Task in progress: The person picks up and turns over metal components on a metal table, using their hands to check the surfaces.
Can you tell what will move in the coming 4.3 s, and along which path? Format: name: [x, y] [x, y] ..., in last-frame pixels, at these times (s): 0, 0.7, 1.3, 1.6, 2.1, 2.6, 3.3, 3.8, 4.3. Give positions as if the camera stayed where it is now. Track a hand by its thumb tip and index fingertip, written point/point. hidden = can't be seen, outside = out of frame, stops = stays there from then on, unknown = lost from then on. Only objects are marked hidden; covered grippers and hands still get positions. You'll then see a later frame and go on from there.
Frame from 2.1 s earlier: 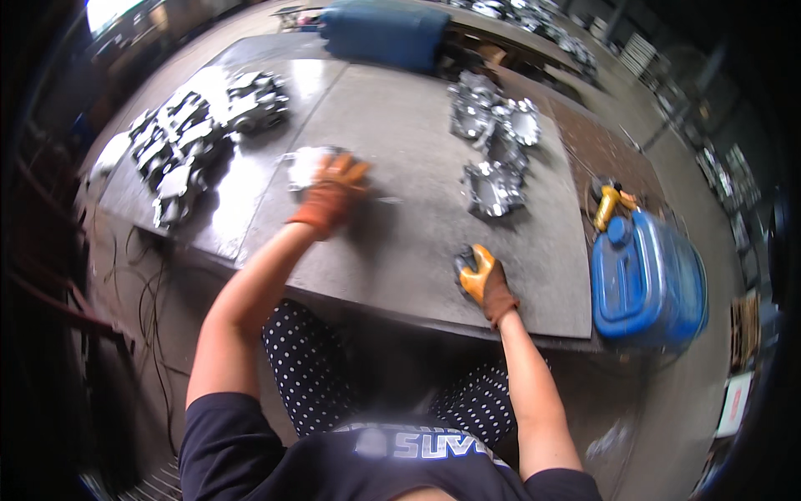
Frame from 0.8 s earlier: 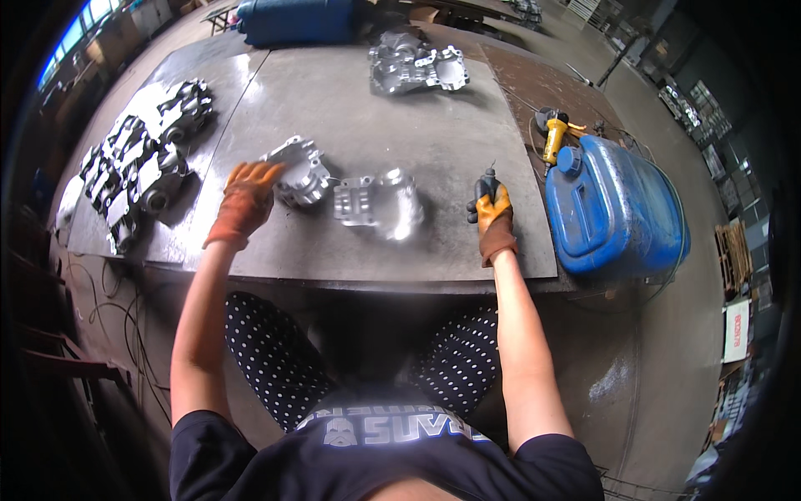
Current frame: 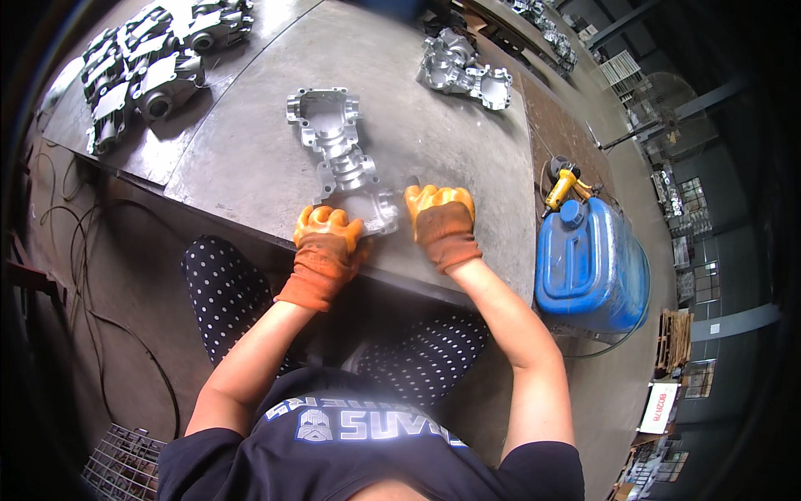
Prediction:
silver cast metal housing: [343, 163] [339, 164] [345, 162] [348, 165] [354, 173] [360, 166] [417, 177] [416, 179] [358, 202]
small dark deburring tool: [414, 185] hidden hidden hidden [381, 251] [407, 227] [445, 246] [467, 257] [457, 213]
left hand: [366, 244]/[357, 232] [365, 243]/[355, 234] [338, 243]/[331, 229] [317, 242]/[321, 224] [304, 236]/[316, 220] [347, 243]/[352, 213] [423, 253]/[419, 232] [427, 249]/[419, 231] [416, 253]/[415, 207]
right hand: [419, 210]/[417, 195] [422, 211]/[422, 199] [418, 231]/[413, 228] [411, 238]/[405, 237] [394, 253]/[393, 247] [414, 226]/[408, 236] [482, 209]/[482, 209] [465, 256]/[464, 255] [457, 224]/[465, 213]

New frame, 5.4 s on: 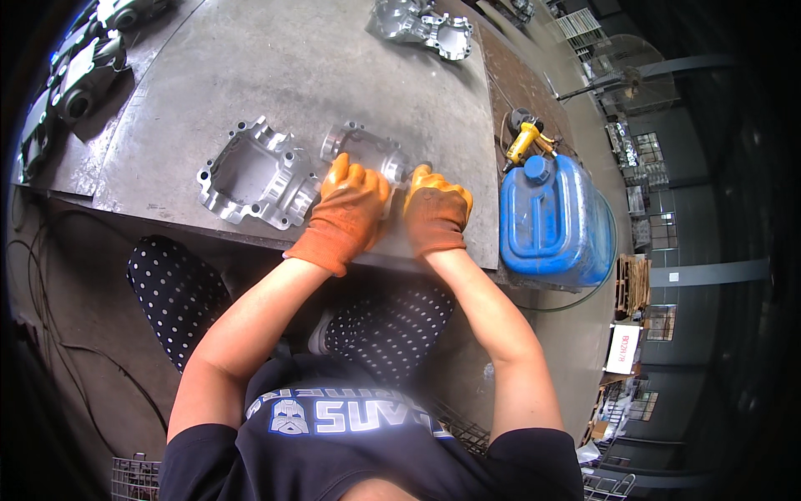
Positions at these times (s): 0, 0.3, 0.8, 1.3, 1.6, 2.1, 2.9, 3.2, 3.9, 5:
silver cast metal housing: [304, 182] [304, 180] [302, 185] [285, 177] [279, 166] [280, 158] [299, 157] [323, 180] [340, 184] [341, 184]
small dark deburring tool: hidden hidden hidden hidden hidden [380, 212] [401, 144] [389, 167] hidden hidden
left hand: [382, 218]/[372, 186] [382, 220]/[371, 188] [378, 220]/[370, 190] [348, 234]/[355, 193] [323, 235]/[340, 196] [320, 229]/[341, 186] [302, 176]/[315, 127] [339, 196]/[331, 154] [364, 193]/[348, 160] [364, 191]/[352, 164]
right hand: [424, 191]/[427, 178] [424, 191]/[428, 185] [425, 191]/[429, 182] [415, 209]/[417, 208] [399, 226]/[397, 221] [376, 227]/[367, 222] [395, 157]/[403, 144] [390, 175]/[399, 163] [408, 170]/[411, 150] [404, 174]/[405, 174]

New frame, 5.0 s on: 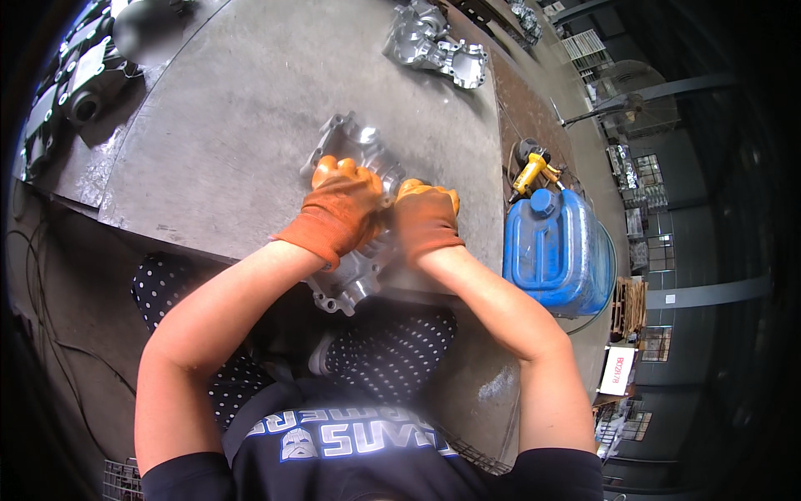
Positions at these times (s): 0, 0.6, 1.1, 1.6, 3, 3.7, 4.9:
silver cast metal housing: [352, 213] [324, 202] [305, 195] [338, 177] [380, 199] [376, 199] [370, 195]
small dark deburring tool: hidden hidden [378, 218] [356, 257] hidden hidden hidden
left hand: [374, 221]/[363, 193] [336, 220]/[351, 182] [315, 217]/[348, 180] [348, 146]/[359, 117] [353, 265]/[336, 245] [359, 262]/[340, 248] [338, 264]/[325, 243]
right hand: [412, 204]/[413, 203] [404, 216]/[404, 211] [394, 234]/[380, 220] [350, 262]/[349, 230] [396, 243]/[401, 236] [405, 240]/[407, 234] [404, 246]/[402, 243]

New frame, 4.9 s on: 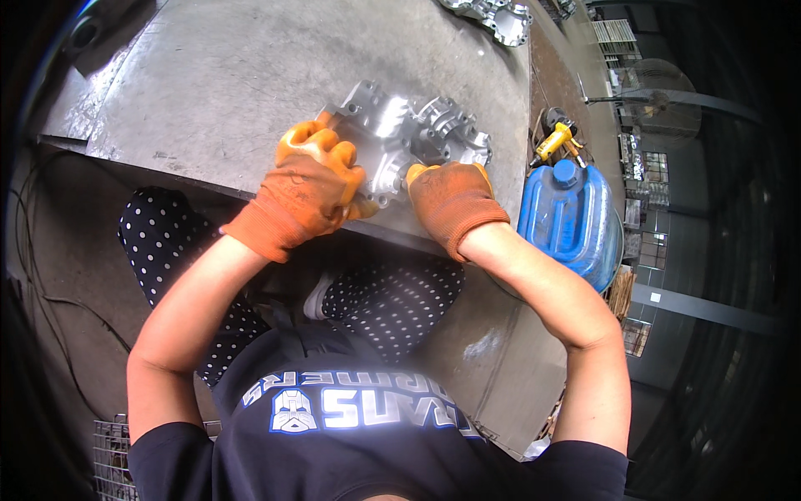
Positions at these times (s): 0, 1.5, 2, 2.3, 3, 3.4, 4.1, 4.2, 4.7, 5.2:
silver cast metal housing: [407, 135] [374, 103] [358, 86] [359, 94] [360, 94] [357, 94] [360, 92] [362, 91] [357, 100] [359, 100]
small dark deburring tool: hidden [441, 197] [416, 139] [393, 138] hidden hidden hidden hidden hidden [362, 167]
left hand: [361, 206]/[349, 181] [300, 138]/[334, 118] [351, 177]/[335, 162] [328, 180]/[318, 158] [349, 185]/[336, 166] [358, 181]/[336, 168] [351, 180]/[331, 168] [343, 180]/[326, 165] [288, 172]/[301, 140] [273, 154]/[286, 126]
right hand: [432, 195]/[429, 191] [436, 200]/[423, 199] [416, 146]/[428, 133] [405, 154]/[417, 144] [412, 150]/[425, 144] [416, 150]/[425, 141] [413, 161]/[415, 150] [415, 163]/[413, 154] [400, 170]/[394, 164] [375, 180]/[365, 167]

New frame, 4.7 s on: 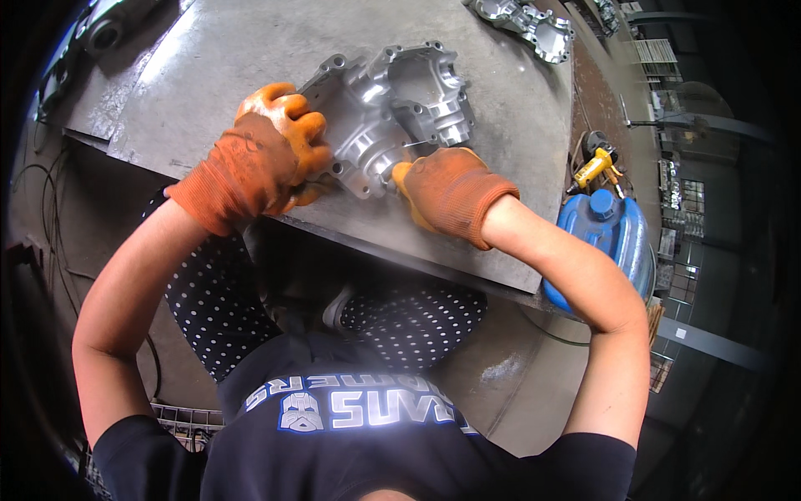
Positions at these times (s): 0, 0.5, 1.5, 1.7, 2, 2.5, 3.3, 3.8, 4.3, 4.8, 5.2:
silver cast metal housing: [382, 115] [385, 115] [423, 140] [426, 145] [428, 138] [427, 136] [431, 135] [431, 133] [433, 134] [435, 136] [432, 144]
small dark deburring tool: hidden [384, 187] [468, 219] [440, 235] hidden hidden hidden hidden hidden hidden hidden
left hand: [307, 186]/[321, 155] [293, 167]/[307, 139] [377, 241]/[380, 209] [381, 228]/[375, 206] [421, 242]/[409, 221] [436, 241]/[419, 221] [439, 242]/[422, 222] [439, 241]/[423, 222] [441, 241]/[423, 224] [432, 239]/[419, 228] [408, 247]/[397, 229]
right hand: [426, 191]/[421, 184] [396, 202]/[388, 187] [460, 225]/[470, 210] [434, 243]/[449, 229] [454, 234]/[467, 224] [469, 219]/[479, 212] [478, 224]/[488, 220] [478, 222]/[482, 216] [479, 223]/[485, 220] [480, 228]/[484, 218] [478, 257]/[468, 244]

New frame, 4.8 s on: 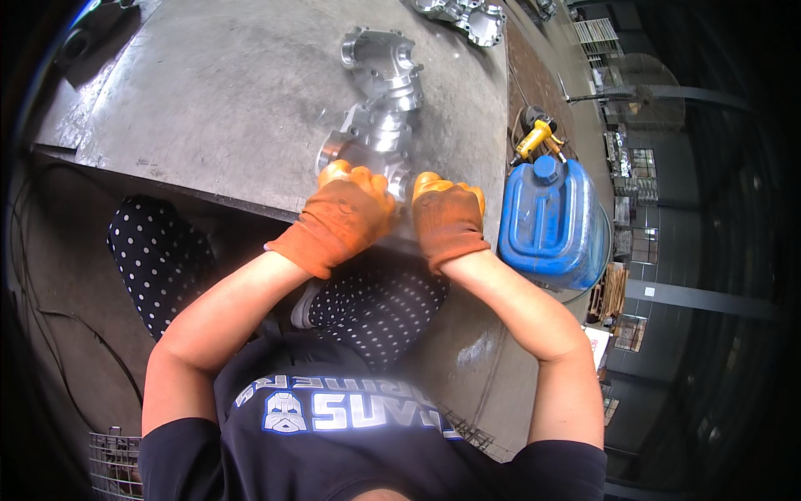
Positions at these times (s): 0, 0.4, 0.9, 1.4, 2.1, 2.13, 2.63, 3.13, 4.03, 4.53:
silver cast metal housing: [379, 120] [377, 128] [363, 141] [364, 132] [347, 98] [350, 96] [342, 96] [341, 99] [379, 156] [381, 157]
small dark deburring tool: hidden hidden hidden [374, 227] hidden hidden hidden [433, 169] [434, 131] hidden
left hand: [386, 216]/[373, 208] [365, 226]/[353, 210] [320, 240]/[327, 213] [317, 234]/[326, 207] [315, 83]/[309, 65] [307, 86]/[302, 66] [385, 179]/[388, 137] [396, 174]/[399, 137] [399, 151]/[412, 102] [418, 123]/[402, 124]
right hand: [430, 202]/[433, 193] [433, 228]/[422, 218] [393, 240]/[394, 226] [389, 239]/[374, 214] [410, 193]/[412, 174] [420, 186]/[423, 165] [458, 153]/[456, 146] [441, 186]/[442, 174] [437, 137]/[444, 131] [443, 130]/[446, 125]

